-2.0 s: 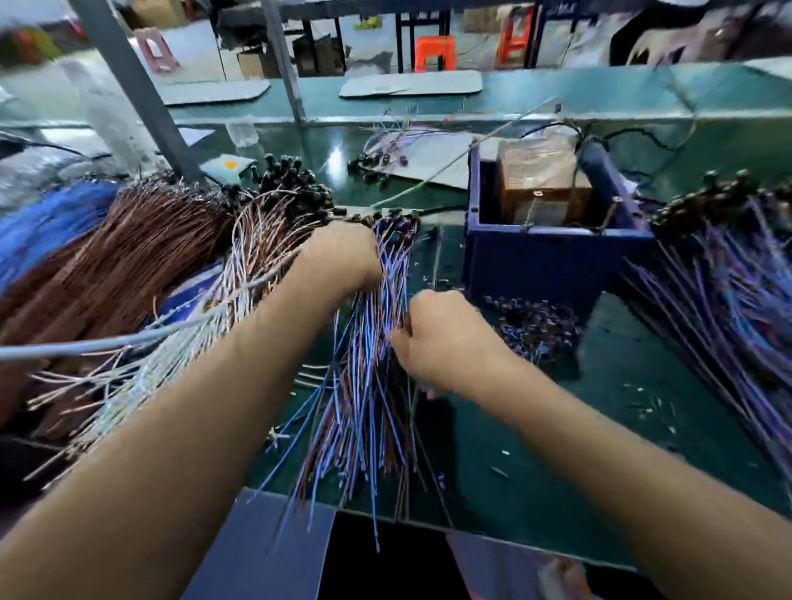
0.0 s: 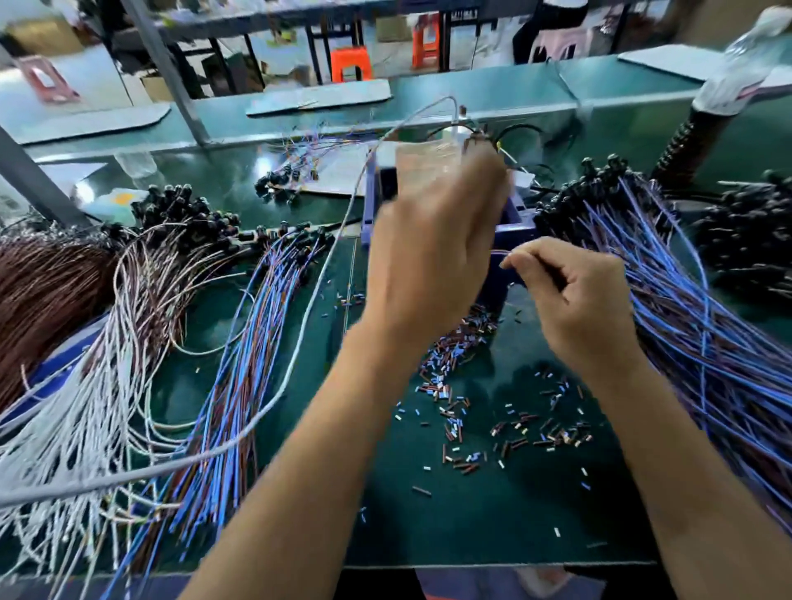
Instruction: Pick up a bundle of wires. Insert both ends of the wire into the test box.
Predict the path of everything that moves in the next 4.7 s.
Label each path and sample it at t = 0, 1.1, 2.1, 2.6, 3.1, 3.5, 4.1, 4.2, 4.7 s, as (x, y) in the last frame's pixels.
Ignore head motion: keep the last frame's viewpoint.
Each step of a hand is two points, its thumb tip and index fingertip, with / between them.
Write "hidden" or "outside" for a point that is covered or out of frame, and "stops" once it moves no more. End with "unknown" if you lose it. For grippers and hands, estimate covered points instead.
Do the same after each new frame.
blue and brown wire with lamp: (497, 252) (466, 308) (459, 306) (452, 297) (439, 319) (442, 333) stops
left hand: (482, 171)/(472, 198) (457, 294)/(457, 302) (449, 293)/(452, 304) (452, 286)/(460, 289) (396, 251)/(385, 229) (396, 253)/(400, 233) (397, 259)/(405, 239) (397, 259)/(405, 239) (390, 254)/(397, 237)
right hand: (518, 249)/(507, 262) (497, 268)/(502, 294) (496, 273)/(499, 282) (461, 285)/(454, 278) (516, 217)/(508, 228) (518, 230)/(508, 218) (512, 230)/(504, 215) stops

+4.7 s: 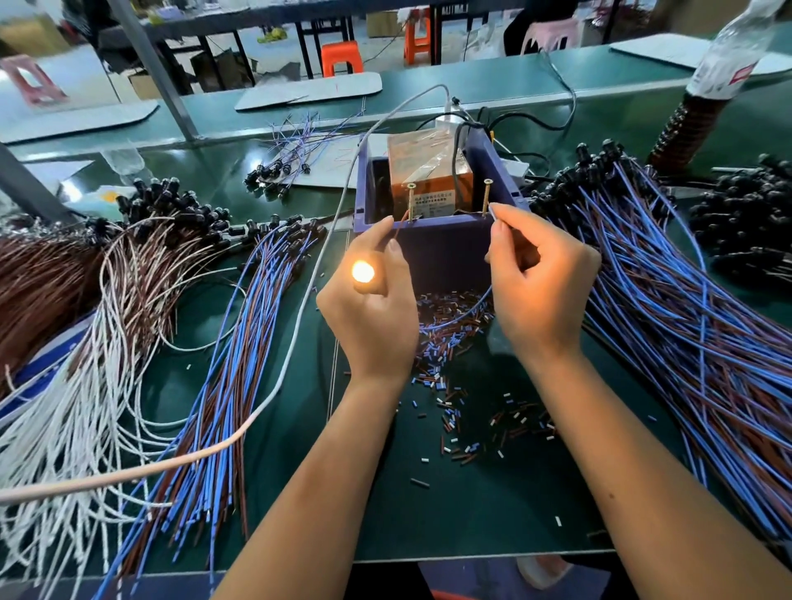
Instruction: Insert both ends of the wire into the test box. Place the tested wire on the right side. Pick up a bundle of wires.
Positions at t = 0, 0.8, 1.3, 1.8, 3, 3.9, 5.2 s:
blue and brown wire with lamp: (438, 327) (697, 181) (697, 173) (656, 248) hidden hidden hidden
blue and brown wire with lamp: hidden hidden hidden hidden (274, 301) (325, 218) (449, 277)
left hand: (384, 243)/(390, 225) (700, 90)/(720, 97) (612, 99)/(666, 101) (601, 201)/(601, 194) (260, 264)/(260, 261) (258, 96)/(271, 100) (456, 274)/(461, 278)
right hand: (509, 214)/(500, 199) (729, 159)/(749, 135) (764, 193)/(744, 234) (693, 288)/(724, 302) (270, 357)/(271, 336) (330, 251)/(314, 286) (471, 275)/(463, 283)

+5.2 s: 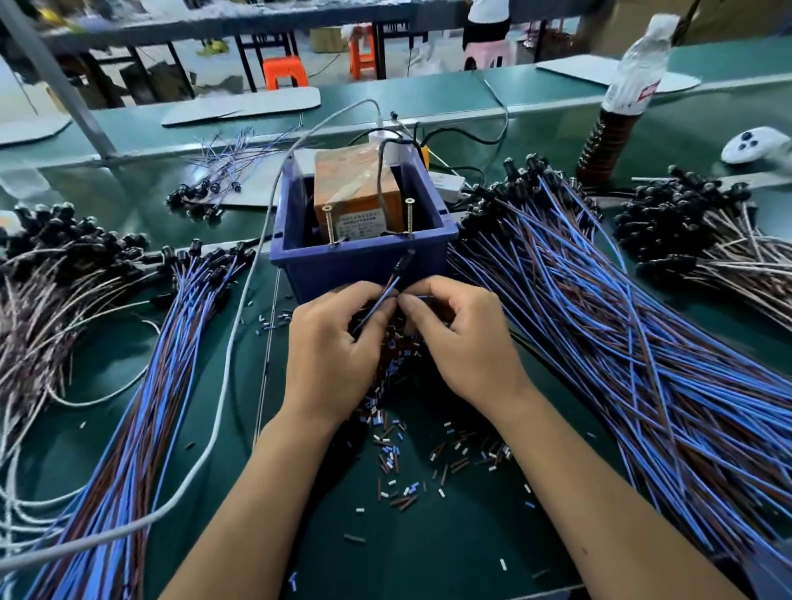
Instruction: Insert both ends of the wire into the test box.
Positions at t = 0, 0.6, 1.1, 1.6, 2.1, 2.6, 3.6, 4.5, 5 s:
blue and brown wire with lamp: (381, 301) (381, 301) (383, 305) (384, 307) (366, 293) (355, 361) (351, 362) (353, 352) (501, 329)
left hand: (388, 297)/(394, 301) (384, 296)/(383, 314) (387, 305)/(390, 320) (388, 315)/(388, 336) (379, 291)/(389, 305) (300, 259)/(298, 251) (306, 256)/(321, 242) (298, 259)/(313, 243) (452, 170)/(497, 161)
right hand: (405, 297)/(397, 305) (458, 258)/(465, 292) (412, 277)/(423, 318) (423, 272)/(424, 315) (400, 286)/(395, 281) (428, 260)/(427, 254) (436, 241)/(426, 227) (439, 245)/(429, 230) (725, 189)/(728, 166)

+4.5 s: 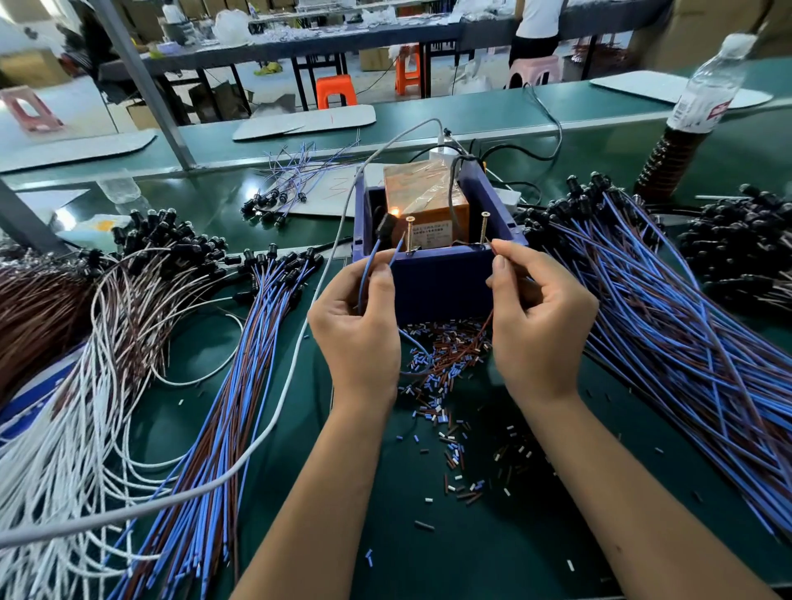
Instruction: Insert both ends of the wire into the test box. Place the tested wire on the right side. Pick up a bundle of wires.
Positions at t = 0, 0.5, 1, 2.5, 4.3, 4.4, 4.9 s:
blue and brown wire with lamp: (423, 353) (569, 338) (724, 182) hidden hidden hidden hidden
blue and brown wire with lamp: hidden hidden hidden (265, 346) (419, 314) (466, 317) (452, 318)
left hand: (379, 265)/(395, 251) (533, 189)/(578, 181) (594, 94)/(645, 79) (258, 314)/(264, 330) (363, 163)/(365, 170) (459, 242)/(454, 255) (441, 294)/(431, 306)
right hand: (509, 257)/(499, 242) outside outside (270, 369)/(295, 384) (475, 305)/(477, 324) (479, 309)/(481, 323) (473, 312)/(474, 321)

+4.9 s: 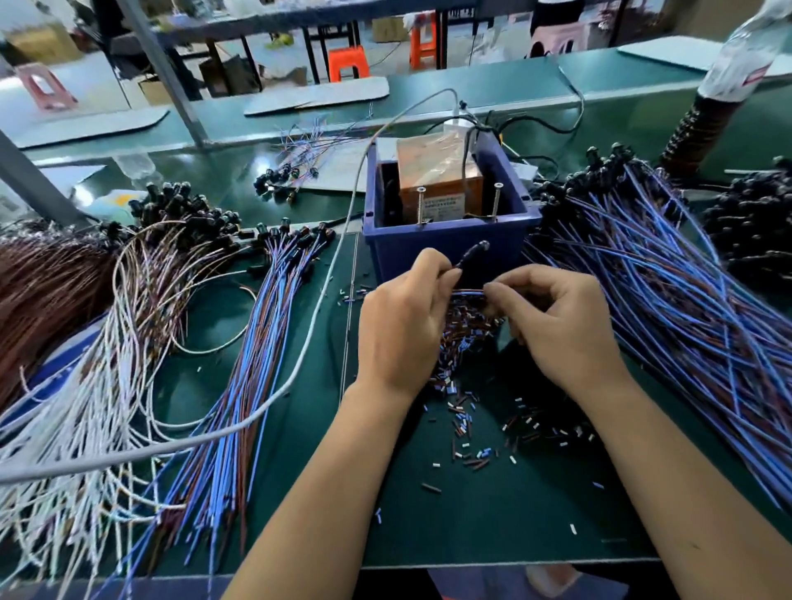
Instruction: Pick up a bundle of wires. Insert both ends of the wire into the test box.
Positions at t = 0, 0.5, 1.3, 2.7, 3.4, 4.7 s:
blue and brown wire with lamp: (464, 291) (472, 290) (465, 297) (448, 349) (444, 360) (440, 360)
left hand: (453, 266)/(443, 278) (464, 283)/(456, 294) (455, 294)/(447, 309) (386, 252)/(402, 261) (397, 260)/(409, 238) (396, 257)/(409, 238)
right hand: (485, 285)/(486, 294) (499, 273)/(504, 301) (547, 249)/(545, 283) (511, 225)/(515, 219) (524, 228)/(518, 210) (522, 227)/(514, 209)

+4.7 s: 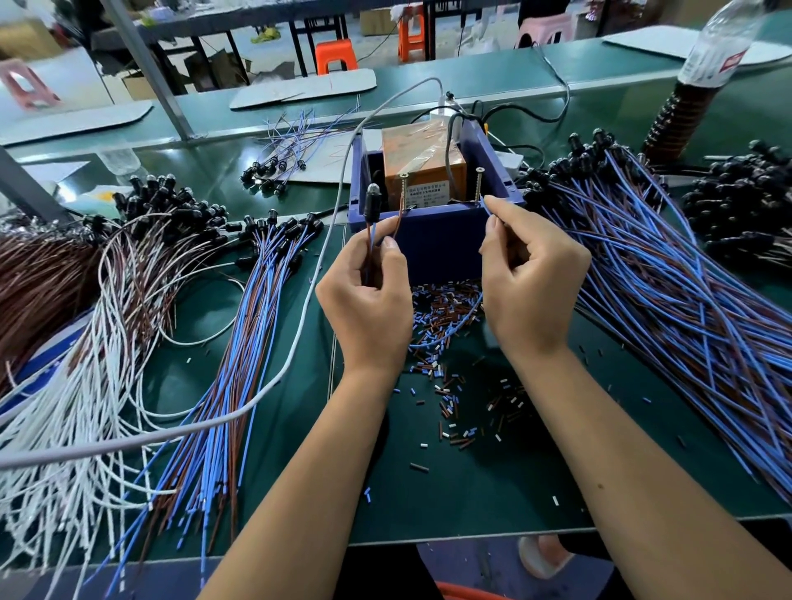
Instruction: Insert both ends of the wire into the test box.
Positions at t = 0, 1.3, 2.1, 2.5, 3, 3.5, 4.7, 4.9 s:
blue and brown wire with lamp: (427, 344) (428, 336) (426, 334) (427, 334) (427, 334) (426, 328) stops
left hand: (382, 243)/(394, 224) (383, 232)/(389, 211) (385, 237)/(392, 215) (383, 236)/(391, 215) (383, 236)/(393, 215) (384, 228)/(393, 214) stops
right hand: (503, 211)/(495, 194) (497, 199)/(486, 192) (493, 198)/(484, 195) (494, 194)/(485, 191) (494, 196)/(485, 190) (493, 200)/(484, 208) stops

